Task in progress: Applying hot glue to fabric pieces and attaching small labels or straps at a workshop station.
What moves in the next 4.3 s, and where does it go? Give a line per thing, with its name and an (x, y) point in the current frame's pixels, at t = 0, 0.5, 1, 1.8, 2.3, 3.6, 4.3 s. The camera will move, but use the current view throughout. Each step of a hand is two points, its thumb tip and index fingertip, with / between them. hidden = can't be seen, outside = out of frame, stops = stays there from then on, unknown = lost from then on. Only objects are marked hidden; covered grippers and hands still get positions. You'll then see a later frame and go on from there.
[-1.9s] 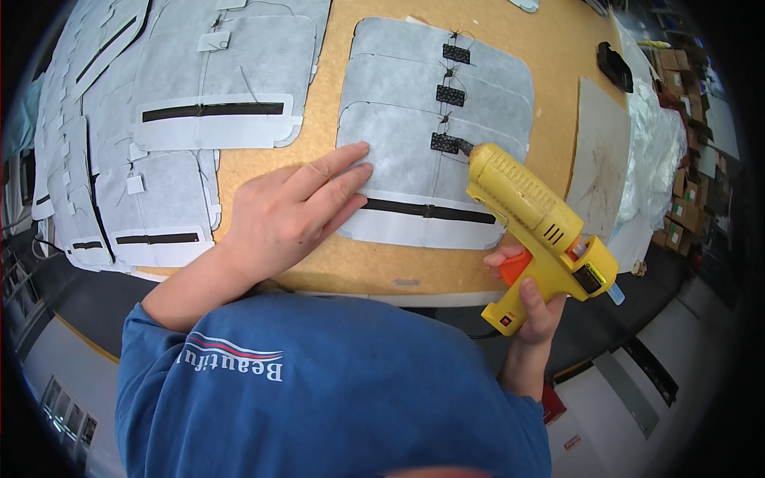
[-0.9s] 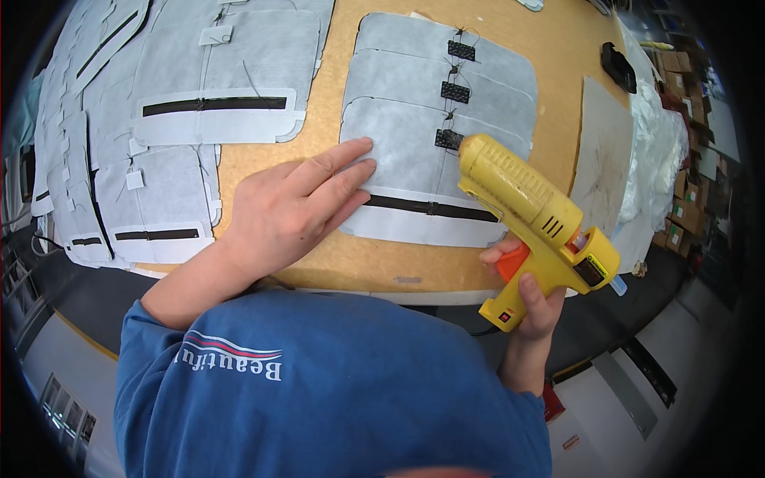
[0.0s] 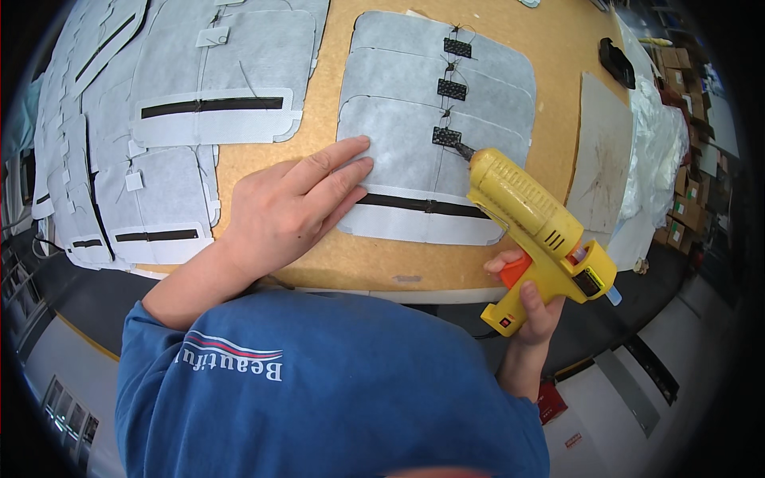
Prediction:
yellow hot glue gun: (541, 238) (534, 223) (545, 229) (541, 236) (534, 221) (531, 225) (543, 231)
right hand: (527, 283)/(517, 245) (513, 276)/(521, 221) (531, 275)/(521, 238) (528, 280)/(516, 246) (516, 272)/(522, 219) (513, 274)/(521, 220) (530, 274)/(517, 237)

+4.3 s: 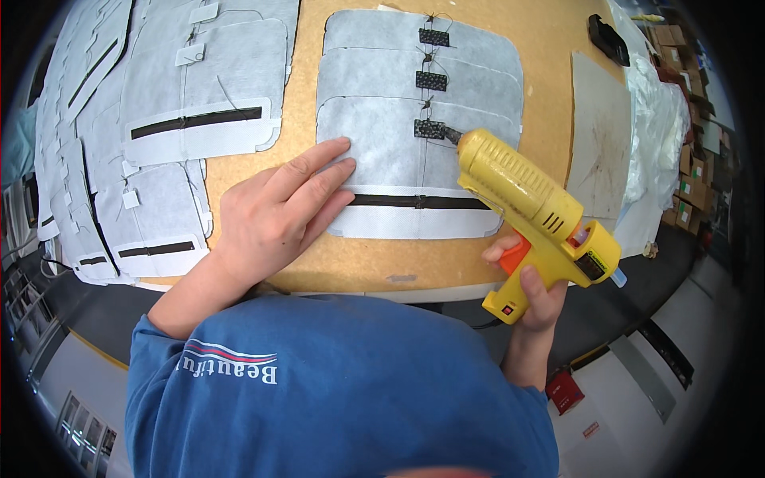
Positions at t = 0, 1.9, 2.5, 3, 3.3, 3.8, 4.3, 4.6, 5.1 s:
yellow hot glue gun: (539, 222) (604, 201) (603, 210) stops
bunch of small white labels: hidden (290, 237) (335, 254) (337, 258) (326, 241) hidden hidden hidden hidden
small white label: hidden hidden hidden hidden (388, 246) (416, 165) (426, 132) stops
left hand: (334, 193)/(344, 167) (269, 159)/(348, 187) (325, 179)/(392, 207) (346, 192)/(393, 216) (375, 247)/(373, 243) (389, 159)/(383, 148) (386, 149)/(404, 129) (381, 153)/(420, 134) (374, 155)/(424, 137)
right hand: (528, 267)/(514, 229) (601, 243)/(591, 241) (352, 276)/(338, 258) (372, 263)/(371, 260) (397, 241)/(403, 229) (434, 163)/(445, 166) (444, 128)/(454, 139) (450, 127)/(462, 125) (432, 183)/(439, 145)

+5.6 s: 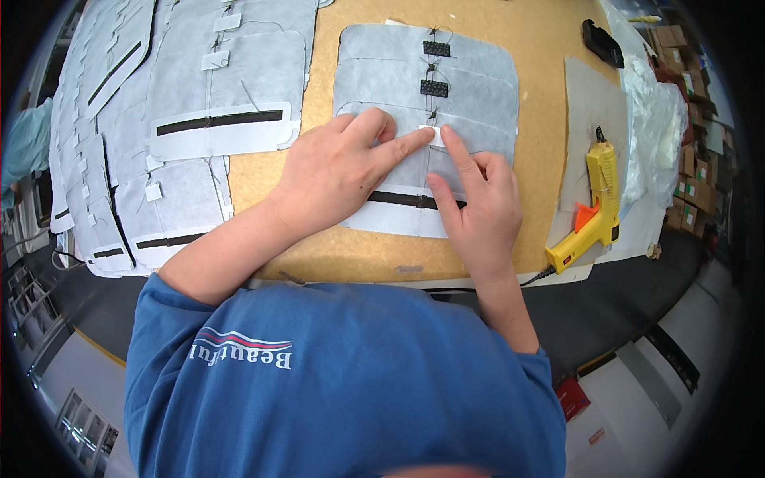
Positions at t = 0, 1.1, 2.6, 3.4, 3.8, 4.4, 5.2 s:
yellow hot glue gun: (599, 206) (599, 206) (686, 225) (563, 163) (540, 164) (534, 164) (546, 165)
left hand: (386, 154)/(430, 134) (387, 159)/(425, 144) (448, 309)/(461, 277) (378, 209)/(383, 187) (357, 142)/(367, 120) (354, 147)/(364, 123) (353, 147)/(364, 125)
right hand: (432, 180)/(448, 135) (432, 176)/(441, 143) (661, 247)/(662, 207) (551, 226)/(542, 163) (528, 225)/(528, 169) (524, 228)/(531, 169) (530, 222)/(532, 172)

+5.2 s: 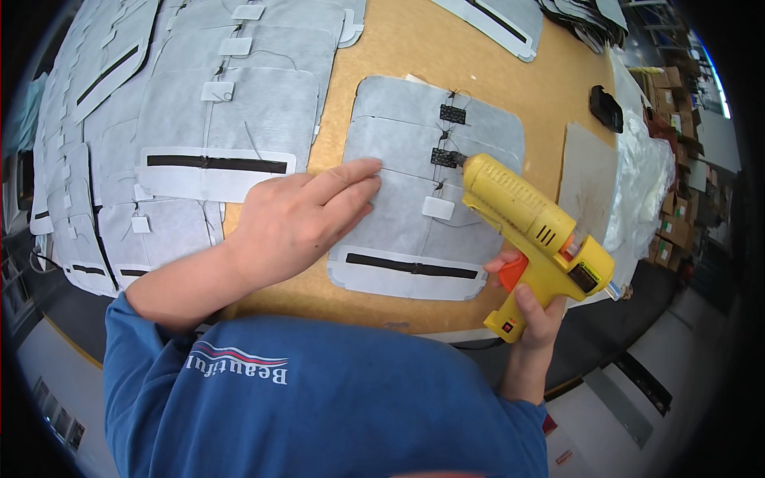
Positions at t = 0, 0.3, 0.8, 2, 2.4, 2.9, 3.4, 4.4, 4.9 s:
right hand: (514, 289)/(522, 241) (523, 286)/(521, 244) (521, 296)/(523, 248) (520, 295)/(519, 255) (508, 290)/(516, 240) (522, 288)/(513, 252) (523, 288)/(514, 253) (513, 287)/(515, 241) (521, 295)/(512, 259)

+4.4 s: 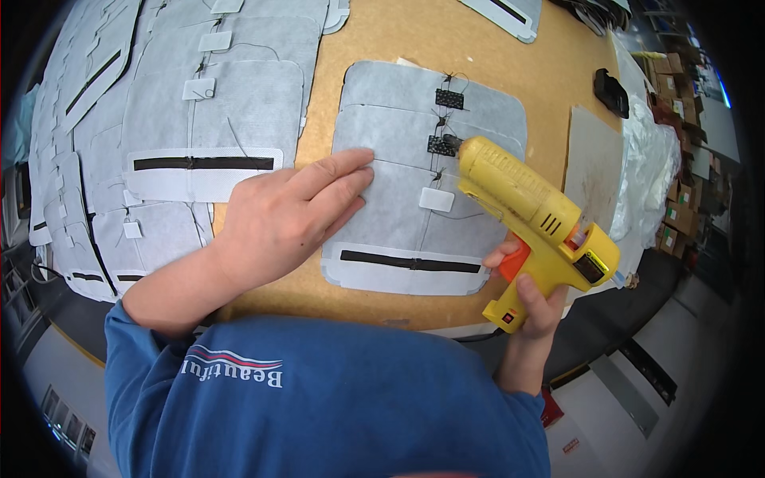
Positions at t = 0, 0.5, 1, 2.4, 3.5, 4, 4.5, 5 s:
yellow hot glue gun: (538, 225) (539, 242) (528, 229) (600, 242) (592, 257) stops
bunch of small white labels: hidden hidden hidden (306, 286) (373, 299) (357, 284) (361, 276) (364, 267)
small white label: hidden hidden hidden hidden (408, 319) (420, 296) (412, 301) (454, 222)
left hand: (346, 201)/(362, 177) (346, 200)/(363, 176) (343, 204)/(375, 177) (309, 311)/(357, 214) (382, 251)/(429, 265) (410, 301)/(401, 285) (393, 292)/(393, 291) (390, 271)/(394, 270)
right hand: (517, 281)/(519, 232) (526, 290)/(516, 251) (510, 285)/(517, 229) (601, 261)/(588, 239) (404, 310)/(411, 305) (424, 284)/(429, 270) (425, 281)/(418, 272) (466, 210)/(466, 209)

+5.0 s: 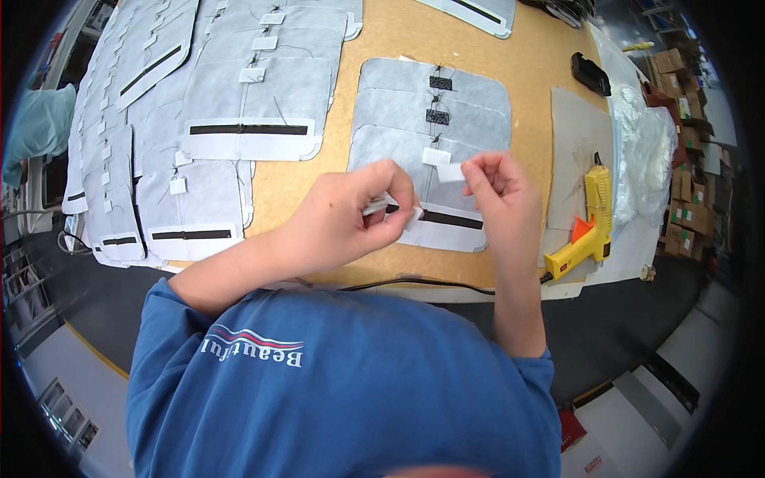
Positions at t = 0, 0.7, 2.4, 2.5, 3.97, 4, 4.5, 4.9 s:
yellow hot glue gun: (595, 222) (595, 222) (595, 222) (595, 222) (589, 219) (589, 218) (597, 217) (632, 245)
bunch of small white labels: (377, 207) hidden hidden hidden (320, 220) (321, 223) (311, 237) hidden
small white label: (451, 173) (435, 113) (432, 119) (433, 118) (440, 118) stops
left hand: (399, 211)/(402, 208) (410, 129)/(419, 115) (399, 136)/(421, 122) (395, 134)/(420, 121) (324, 188)/(364, 197) (328, 191)/(367, 198) (325, 187)/(356, 225) (342, 184)/(361, 217)
right hand: (462, 167)/(463, 170) (448, 107)/(455, 119) (434, 156)/(443, 120) (435, 153)/(443, 119) (576, 232)/(580, 252) (574, 228)/(579, 248) (581, 224)/(587, 222) (610, 262)/(604, 238)

